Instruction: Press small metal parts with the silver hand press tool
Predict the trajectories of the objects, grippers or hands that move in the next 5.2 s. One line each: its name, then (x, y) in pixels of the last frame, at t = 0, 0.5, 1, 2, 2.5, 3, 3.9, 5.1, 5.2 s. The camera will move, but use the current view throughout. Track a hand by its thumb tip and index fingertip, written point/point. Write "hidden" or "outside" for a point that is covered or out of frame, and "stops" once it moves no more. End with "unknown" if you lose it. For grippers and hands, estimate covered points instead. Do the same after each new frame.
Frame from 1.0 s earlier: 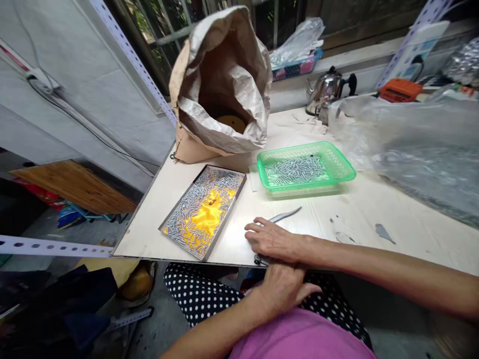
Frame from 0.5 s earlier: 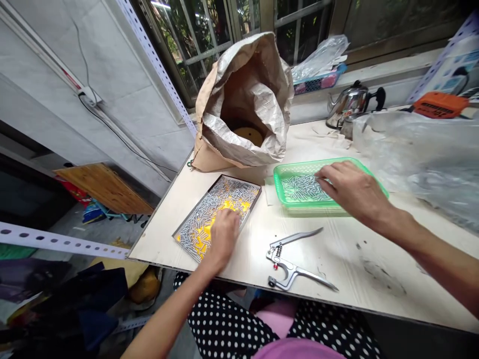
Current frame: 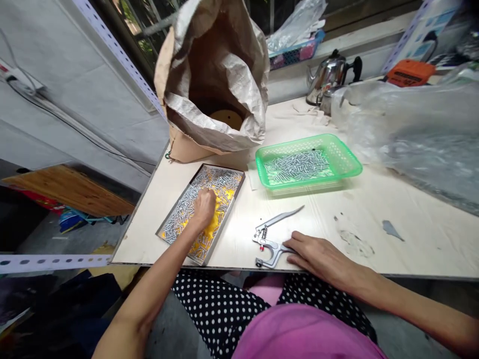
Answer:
silver hand press tool: (272, 240) (271, 238) (273, 238) (276, 240) (273, 239) (273, 241) (294, 238) (263, 231) (260, 234)
left hand: (212, 198)/(215, 201) (267, 249)/(260, 251) (269, 252)/(261, 258) (271, 255)/(262, 259) (271, 257)/(261, 259) (271, 257)/(261, 260) (292, 252)/(295, 225) (308, 280)/(301, 250) (310, 283)/(301, 250)
right hand: (290, 254)/(290, 256) (294, 251)/(294, 254) (297, 250)/(294, 254) (303, 253)/(297, 261) (298, 252)/(295, 259) (294, 253)/(283, 217) (304, 255)/(297, 221) (286, 211)/(287, 213) (272, 228)/(272, 227)

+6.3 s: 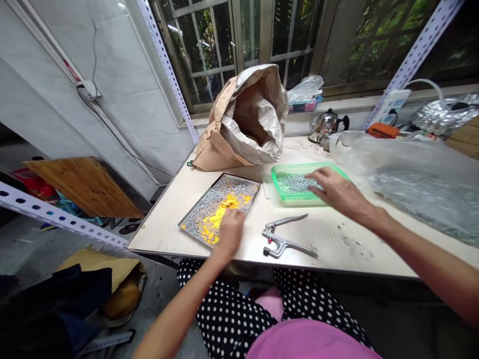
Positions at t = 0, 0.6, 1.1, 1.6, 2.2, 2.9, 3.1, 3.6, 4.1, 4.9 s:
silver hand press tool: (280, 236) (280, 236) (279, 232) (280, 234) (280, 234) (282, 236) (283, 236) (299, 237) (296, 235) (275, 238)
small metal pin: hidden hidden (267, 232) (272, 237) (273, 241) (273, 244) (272, 245) hidden hidden hidden
left hand: (243, 219)/(248, 217) (225, 202)/(226, 206) (270, 235)/(266, 236) (278, 239)/(270, 244) (282, 247)/(269, 248) (282, 249)/(269, 252) (276, 249)/(267, 256) (297, 248)/(299, 226) (297, 238)/(293, 233) (326, 277)/(317, 253)
right hand: (310, 186)/(306, 179) (296, 247)/(288, 243) (292, 243)/(293, 246) (291, 244)/(293, 244) (292, 245)/(293, 246) (300, 247)/(292, 219) (300, 246)/(291, 221) (308, 250)/(301, 220) (304, 236)/(304, 236) (281, 233)/(281, 233)

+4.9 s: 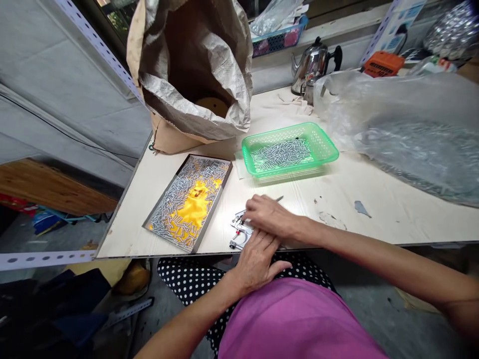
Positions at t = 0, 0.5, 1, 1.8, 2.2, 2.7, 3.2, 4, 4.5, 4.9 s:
silver hand press tool: (243, 228) (239, 234) (247, 226) (247, 226) (247, 226) (246, 224) (248, 223) (248, 225) (249, 228) (253, 225)
small metal pin: hidden hidden hidden (197, 202) (175, 206) (230, 231) (236, 233) (235, 236) (235, 239) hidden
left hand: (290, 266)/(285, 239) (224, 242)/(231, 236) (204, 210)/(204, 214) (200, 201)/(198, 204) (179, 208)/(176, 209) (236, 233)/(231, 236) (240, 237)/(232, 240) (242, 244)/(232, 244) (239, 242)/(232, 244) (248, 238)/(247, 225)
right hand: (249, 222)/(250, 221) (222, 211)/(223, 215) (261, 210)/(257, 210) (199, 206)/(196, 205) (192, 210)/(182, 203) (262, 242)/(258, 235) (263, 238)/(262, 237) (264, 239)/(259, 201) (264, 236)/(254, 205) (263, 233)/(251, 207)

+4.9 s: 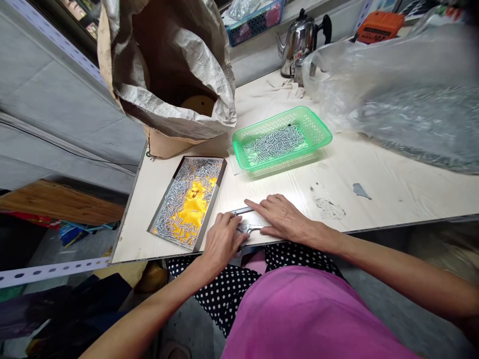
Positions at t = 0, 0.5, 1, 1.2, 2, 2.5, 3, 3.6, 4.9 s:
silver hand press tool: (247, 220) (258, 218) (257, 217) (256, 214) (236, 218) (227, 227) (227, 227) (237, 218) (238, 222)
left hand: (245, 233)/(243, 220) (261, 229)/(257, 212) (259, 223)/(254, 219) (258, 223)/(254, 210) (283, 271)/(284, 253) (191, 215)/(197, 211) (197, 216)/(199, 218) (227, 230)/(226, 236) (238, 237)/(226, 243)
right hand: (260, 227)/(245, 202) (267, 225)/(263, 212) (267, 218)/(265, 224) (264, 219)/(262, 208) (231, 238)/(232, 237) (216, 214)/(219, 216) (253, 228)/(253, 227) (259, 227)/(259, 229) (256, 231)/(246, 201)

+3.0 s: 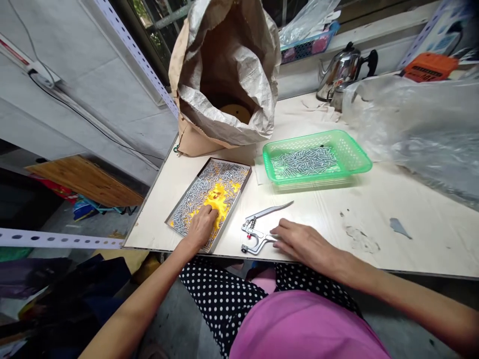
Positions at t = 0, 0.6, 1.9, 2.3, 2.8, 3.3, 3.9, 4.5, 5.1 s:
silver hand press tool: (259, 229) (263, 226) (262, 231) (262, 231) (263, 232) (281, 230) (280, 221) (258, 224) (256, 225)
left hand: (216, 216)/(217, 219) (248, 237)/(244, 243) (259, 247)/(244, 250) (259, 247)/(244, 251) (253, 239)/(249, 239) (276, 244)/(282, 218) (279, 226)/(277, 218) (295, 261)/(291, 241) (227, 231)/(229, 225)
right hand: (277, 240)/(275, 240) (280, 241)/(280, 244) (276, 245)/(270, 212) (276, 242)/(272, 216) (276, 243)/(280, 226) (285, 243)/(285, 221) (284, 225)/(285, 218) (280, 204)/(281, 205) (242, 240)/(245, 240)

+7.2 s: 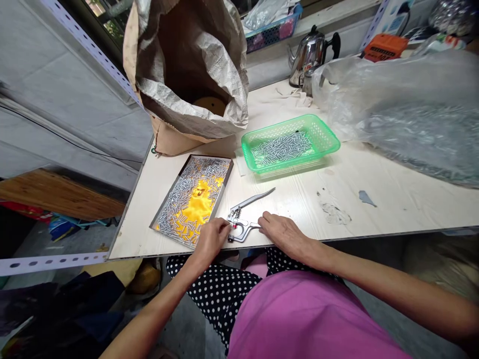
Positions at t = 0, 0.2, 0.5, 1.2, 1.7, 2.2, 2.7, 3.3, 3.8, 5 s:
silver hand press tool: (244, 216) (244, 216) (243, 216) (243, 220) (242, 222) (257, 217) (263, 214) (243, 217) (240, 218) (239, 223)
small metal pin: (230, 225) (233, 227) (234, 229) (235, 234) (234, 236) hidden hidden hidden hidden hidden
left hand: (228, 226)/(229, 230) (235, 227)/(232, 232) (237, 230)/(233, 235) (240, 237)/(233, 241) (236, 237)/(232, 244) (257, 228)/(259, 205) (264, 221)/(261, 217) (275, 242)/(273, 222) (282, 269)/(285, 254) (203, 213)/(202, 213)
right hand: (263, 229)/(261, 229) (263, 228)/(261, 229) (264, 227)/(262, 229) (261, 234)/(248, 200) (258, 228)/(244, 203) (265, 228)/(253, 197) (268, 218)/(269, 215) (266, 207)/(266, 202) (235, 233)/(239, 233) (193, 209)/(199, 211)

